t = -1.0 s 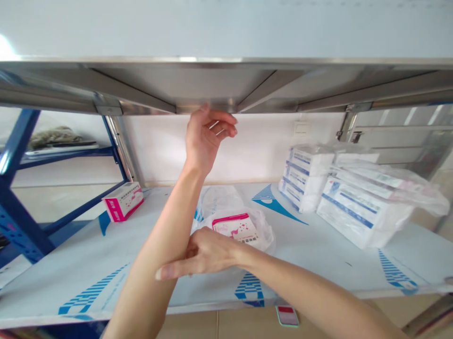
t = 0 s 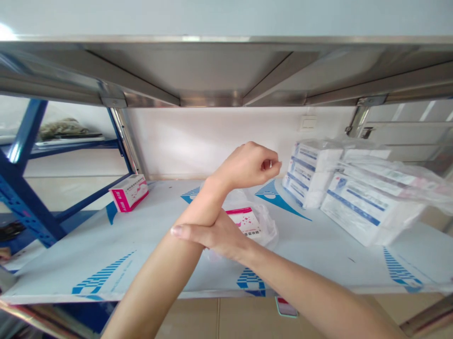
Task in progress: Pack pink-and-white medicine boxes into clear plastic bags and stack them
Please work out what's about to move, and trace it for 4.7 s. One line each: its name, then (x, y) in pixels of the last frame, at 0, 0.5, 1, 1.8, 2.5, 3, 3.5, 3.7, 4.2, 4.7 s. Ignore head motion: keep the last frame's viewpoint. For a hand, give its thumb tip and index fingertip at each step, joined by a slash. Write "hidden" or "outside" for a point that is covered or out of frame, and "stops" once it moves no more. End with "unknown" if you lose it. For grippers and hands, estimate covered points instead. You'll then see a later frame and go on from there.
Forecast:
pink-and-white medicine box: (244, 222) (233, 232) (238, 228) (238, 226) (241, 213) (230, 196) (168, 196) (153, 195) (134, 194) (133, 191)
clear plastic bag: (251, 227) (228, 241) (237, 238) (237, 239) (235, 268) stops
left hand: (272, 164)/(268, 176) (255, 196)/(260, 200) (233, 248)/(239, 213) (228, 242)/(230, 202) (229, 207)/(231, 201) (216, 198)/(219, 185) (158, 197)/(158, 188) (144, 204)/(145, 193) (126, 194)/(123, 184) (134, 195)/(135, 183)

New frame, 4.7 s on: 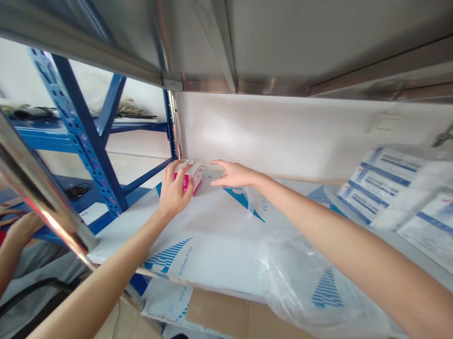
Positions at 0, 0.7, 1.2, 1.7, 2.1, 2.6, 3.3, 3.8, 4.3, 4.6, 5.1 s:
clear plastic bag: (315, 287) (322, 281) (328, 276) (369, 189) (318, 231) (299, 240) (310, 213) (275, 190) (277, 194) (288, 198) (288, 198)
left hand: (195, 180)/(194, 168) (288, 246)/(284, 233) (300, 266)/(289, 254) (298, 180)/(302, 172) (278, 259)/(286, 244) (289, 229)/(269, 203) (297, 213)/(295, 176) (263, 182)/(251, 171) (260, 184)/(250, 178) (256, 171)/(257, 170) (277, 216)/(279, 205)
right hand: (212, 186)/(211, 164) (356, 252)/(343, 246) (383, 291)/(359, 271) (403, 181)/(397, 175) (390, 277)/(376, 273) (301, 224)/(299, 202) (306, 218)/(309, 193) (274, 185)/(275, 176) (288, 181)/(281, 180) (313, 176)/(299, 176) (311, 209)/(302, 197)

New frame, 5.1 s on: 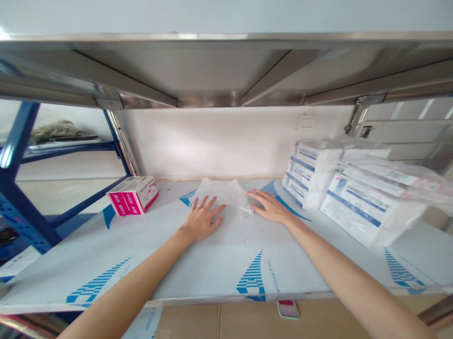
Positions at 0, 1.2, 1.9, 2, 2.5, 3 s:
flat medicine box in clear bag: (398, 177) (398, 177) (398, 177) (391, 171) (369, 191) (232, 201)
left hand: (221, 218)/(226, 207) (236, 233)/(245, 233) (281, 238)/(287, 235) (288, 238)/(295, 235) (265, 203)/(269, 193) (221, 202)/(225, 197)
right hand: (253, 205)/(247, 195) (269, 218)/(273, 227) (393, 178)/(389, 169) (399, 172)/(401, 162) (337, 177)/(326, 176) (237, 189)/(235, 190)

